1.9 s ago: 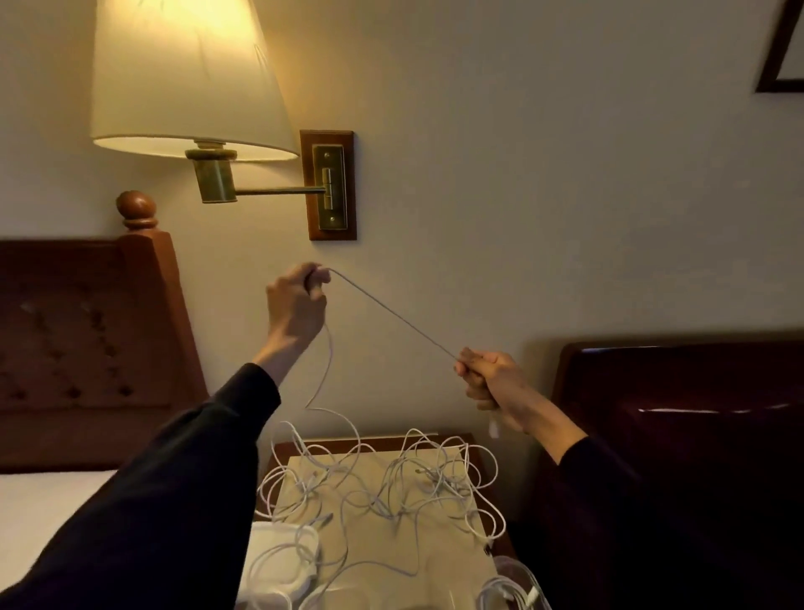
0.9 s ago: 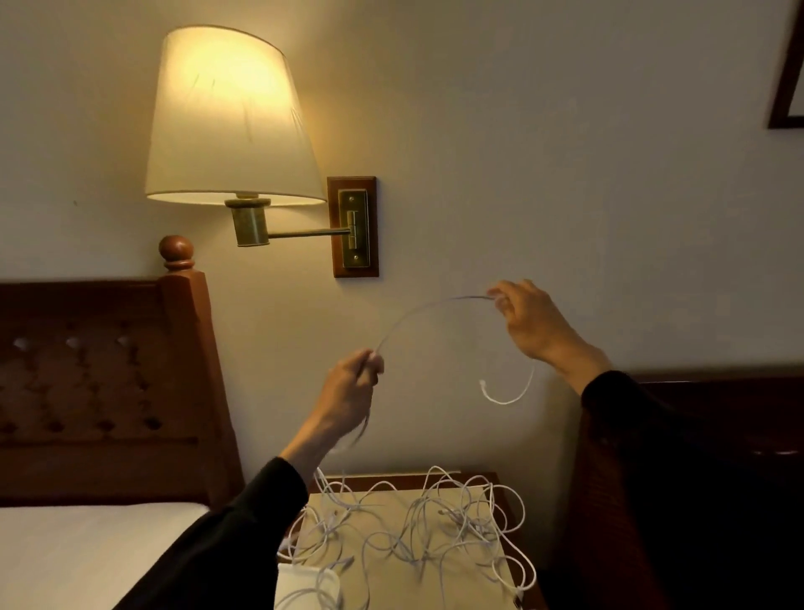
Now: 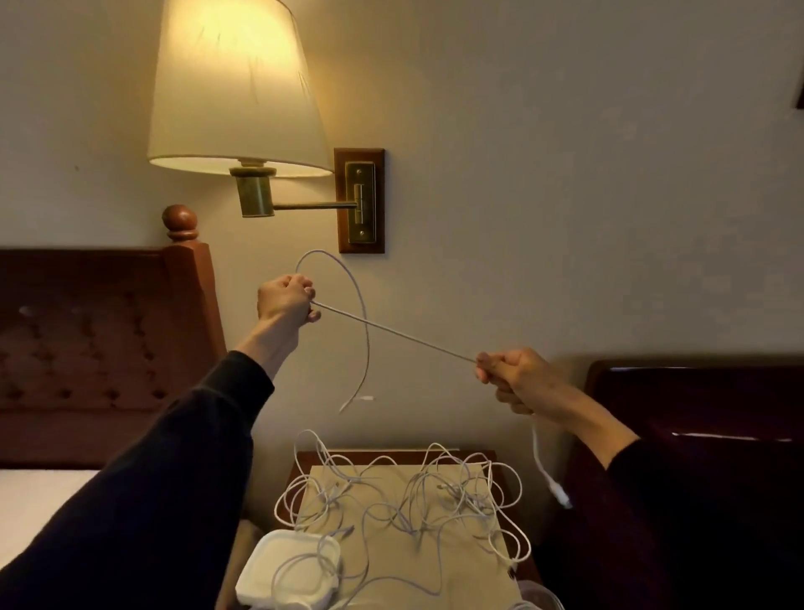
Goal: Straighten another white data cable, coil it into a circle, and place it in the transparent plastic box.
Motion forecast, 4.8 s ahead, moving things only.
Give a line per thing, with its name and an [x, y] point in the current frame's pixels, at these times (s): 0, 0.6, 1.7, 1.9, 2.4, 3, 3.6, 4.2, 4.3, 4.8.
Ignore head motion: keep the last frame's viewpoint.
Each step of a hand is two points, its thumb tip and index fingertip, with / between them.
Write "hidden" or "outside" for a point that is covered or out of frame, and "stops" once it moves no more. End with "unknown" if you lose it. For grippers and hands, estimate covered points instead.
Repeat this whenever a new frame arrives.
white data cable: [371, 325] [438, 326] [403, 296] [409, 298] [419, 322] [431, 308] [464, 269] [479, 333] [481, 333] [457, 323]
left hand: [300, 281]/[316, 283] [431, 333]/[442, 327] [377, 289]/[387, 285] [382, 298]/[386, 301] [397, 356]/[383, 381] [434, 285]/[418, 307] [418, 314]/[412, 346] [473, 364]/[464, 385] [476, 352]/[466, 370] [449, 300]/[417, 302]
right hand: [475, 347]/[477, 375] [449, 314]/[454, 346] [459, 347]/[449, 356] [471, 321]/[474, 328] [502, 261]/[489, 261] [448, 301]/[425, 325] [501, 259]/[510, 263] [474, 277]/[460, 296] [469, 285]/[456, 305] [450, 296]/[435, 328]

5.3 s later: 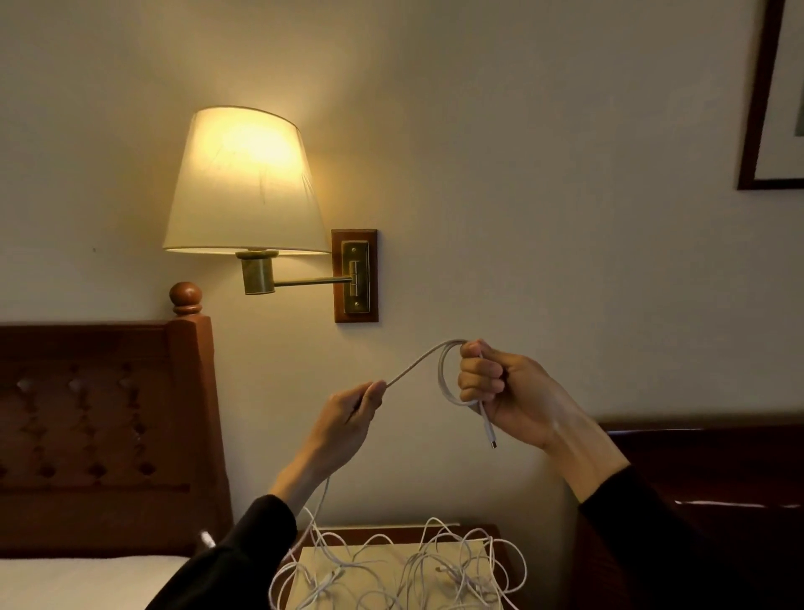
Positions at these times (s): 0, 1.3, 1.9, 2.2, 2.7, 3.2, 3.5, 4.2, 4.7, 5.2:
white data cable: [446, 358] [428, 391] [454, 385] [440, 388] [436, 407] [406, 401] [411, 401] [414, 387] [416, 398] [409, 401]
left hand: [384, 383]/[374, 416] [397, 362]/[390, 388] [452, 443]/[417, 474] [434, 391]/[420, 412] [386, 399]/[393, 395] [388, 374]/[402, 376] [396, 392]/[407, 398] [400, 381]/[393, 407] [393, 400]/[414, 394] [400, 362]/[409, 398]
right hand: [470, 342]/[477, 353] [447, 355]/[440, 374] [449, 344]/[439, 365] [427, 355]/[419, 384] [432, 379]/[422, 400] [418, 369]/[415, 388] [420, 366]/[418, 387] [427, 352]/[418, 376] [425, 363]/[425, 383] [414, 360]/[402, 384]

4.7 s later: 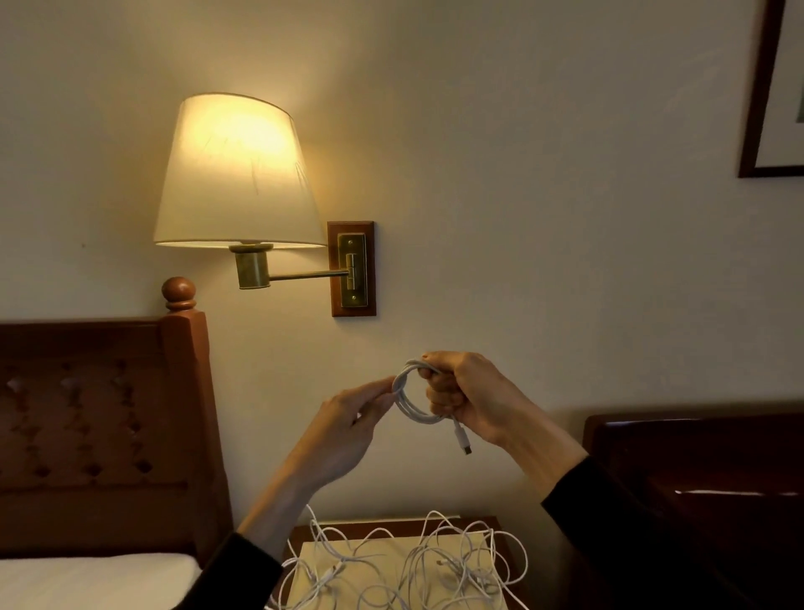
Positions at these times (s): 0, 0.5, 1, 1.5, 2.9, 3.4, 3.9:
white data cable: [417, 392] [410, 396] [412, 392] [407, 376] [404, 376] [412, 390] [425, 381]
left hand: [393, 395]/[415, 389] [400, 356]/[410, 393] [401, 365]/[405, 381] [385, 344]/[406, 373] [382, 344]/[402, 377] [369, 379]/[377, 410] [395, 390]/[395, 388]
right hand: [426, 357]/[426, 378] [414, 354]/[402, 378] [439, 386]/[442, 398] [412, 380]/[419, 373] [425, 372]/[404, 372] [443, 383]/[422, 389] [449, 369]/[430, 377]

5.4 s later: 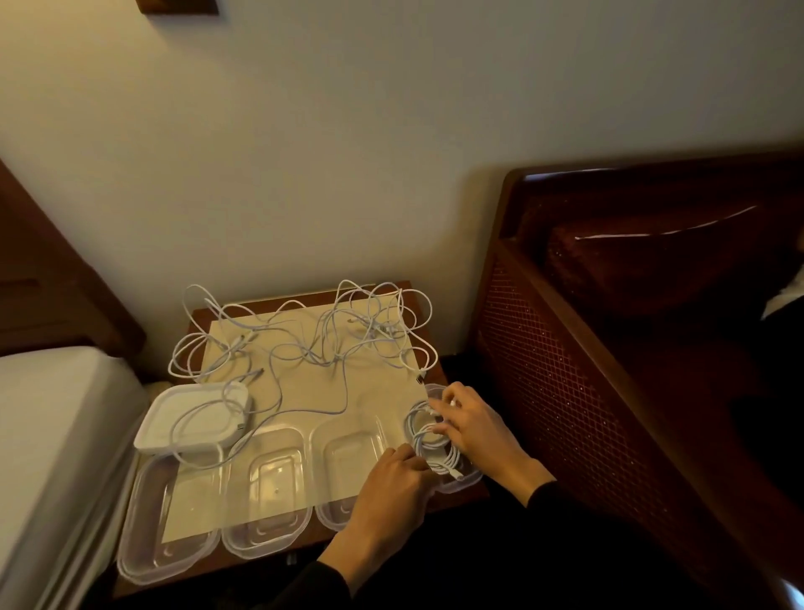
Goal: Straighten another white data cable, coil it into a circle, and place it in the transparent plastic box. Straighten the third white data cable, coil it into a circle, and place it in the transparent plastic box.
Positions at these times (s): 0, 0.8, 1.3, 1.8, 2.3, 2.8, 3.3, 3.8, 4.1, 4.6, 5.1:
white data cable: [433, 447] [427, 437] [410, 415] [410, 415] [410, 415] [410, 415] [410, 415] hidden hidden hidden hidden
white plastic box lid: [192, 416] [192, 416] [192, 416] [190, 412] [186, 409] [120, 363] [290, 343] [449, 429] [444, 434] stops
grayish-white data cable: [299, 410] [299, 410] [299, 410] [238, 454] [267, 430] [284, 419] [303, 411] stops
left hand: [439, 492]/[438, 496] [416, 459]/[417, 452] [157, 394]/[159, 396] [145, 422]/[146, 427] [153, 412]/[140, 423] [119, 346]/[111, 349] [255, 320]/[257, 323] [408, 389]/[416, 381] [407, 395]/[415, 381] [415, 402]/[414, 373] [435, 424]/[414, 383]
right hand: [431, 430]/[426, 409] [427, 417]/[420, 413] [236, 403]/[230, 408] [243, 402]/[253, 409] [253, 371]/[259, 381] [257, 366]/[266, 358] [352, 349]/[356, 322] [482, 430]/[478, 434] [474, 434]/[473, 407] [462, 431]/[451, 391] [454, 427]/[447, 383]

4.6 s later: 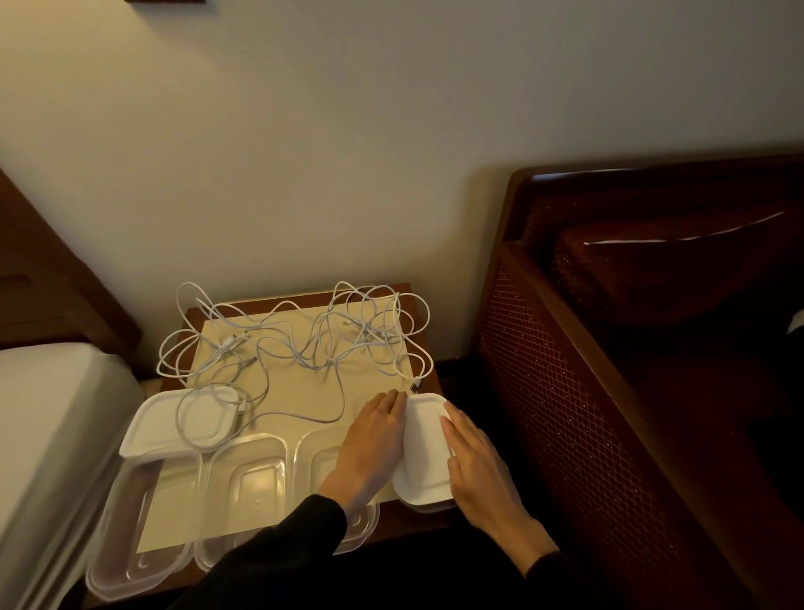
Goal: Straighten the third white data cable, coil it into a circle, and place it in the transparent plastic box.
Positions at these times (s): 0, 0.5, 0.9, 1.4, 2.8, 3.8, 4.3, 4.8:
white plastic box lid: [425, 449] [427, 449] [427, 444] [427, 445] [378, 418] stops
grayish-white data cable: [295, 416] [295, 416] [295, 416] [295, 416] [334, 367] [229, 134] [211, 153] [198, 182]
left hand: [405, 415]/[405, 384] [423, 440]/[406, 394] [422, 441]/[402, 406] [428, 442]/[406, 394] [322, 317]/[331, 322] [150, 109]/[165, 111] [127, 136]/[144, 141] [97, 156]/[99, 155]
right hand: [453, 448]/[444, 404] [445, 442]/[440, 395] [447, 448]/[438, 398] [437, 439]/[436, 395] [367, 303]/[371, 317] [309, 209]/[313, 210] [338, 235]/[326, 227] [366, 250]/[366, 235]

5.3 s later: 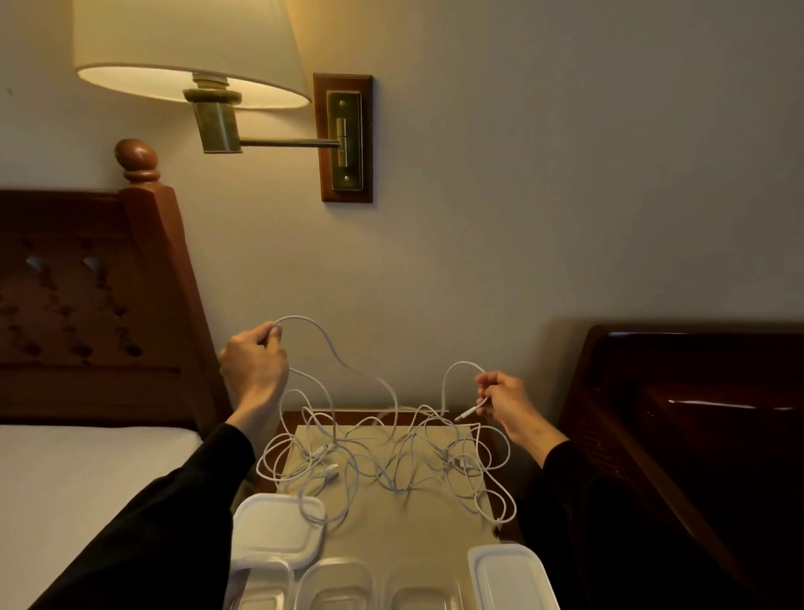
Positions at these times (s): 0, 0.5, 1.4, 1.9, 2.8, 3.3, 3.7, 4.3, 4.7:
grayish-white data cable: [317, 327] [355, 387] [425, 295] [387, 224] [389, 180] [367, 187] [411, 173] [362, 212] [421, 227]
left hand: [275, 322]/[270, 321] [328, 380]/[349, 367] [412, 295]/[396, 330] [373, 90]/[391, 124] [372, 202]/[389, 209] [222, 136]/[246, 141] [337, 229]/[353, 179] [219, 104]/[253, 100] [257, 264]/[259, 241]
right hand: [493, 397]/[478, 385] [466, 344]/[458, 354] [532, 204]/[537, 240] [385, 256]/[370, 279] [393, 167]/[404, 203] [476, 223]/[489, 261] [419, 163]/[436, 201] [444, 283]/[447, 316] [447, 222]/[451, 253]

